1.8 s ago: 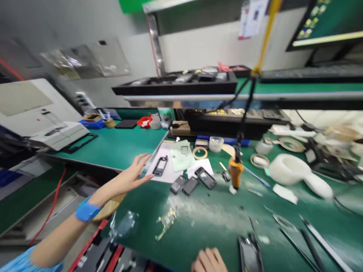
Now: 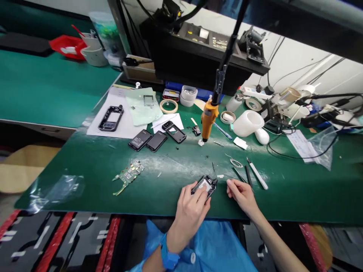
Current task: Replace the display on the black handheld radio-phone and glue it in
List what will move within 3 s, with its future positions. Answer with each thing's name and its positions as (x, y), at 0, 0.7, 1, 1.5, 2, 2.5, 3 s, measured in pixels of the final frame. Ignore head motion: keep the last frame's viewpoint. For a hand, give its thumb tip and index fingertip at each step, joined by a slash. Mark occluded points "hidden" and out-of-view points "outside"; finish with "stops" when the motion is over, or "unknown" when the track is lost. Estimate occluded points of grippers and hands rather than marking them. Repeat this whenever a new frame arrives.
black radio-phone front housing with display: (203, 189) (176, 161) (187, 162) (192, 189) (183, 199) (177, 190) (177, 185)
left hand: (204, 193)/(208, 192) (183, 163)/(184, 161) (192, 165)/(195, 164) (196, 193)/(200, 191) (187, 211)/(195, 201) (178, 194)/(184, 192) (180, 189)/(179, 189)
right hand: (226, 179)/(227, 193) (200, 194)/(192, 180) (210, 180)/(211, 188) (217, 175)/(211, 168) (209, 183)/(204, 178) (197, 180)/(194, 174) (191, 181)/(186, 167)

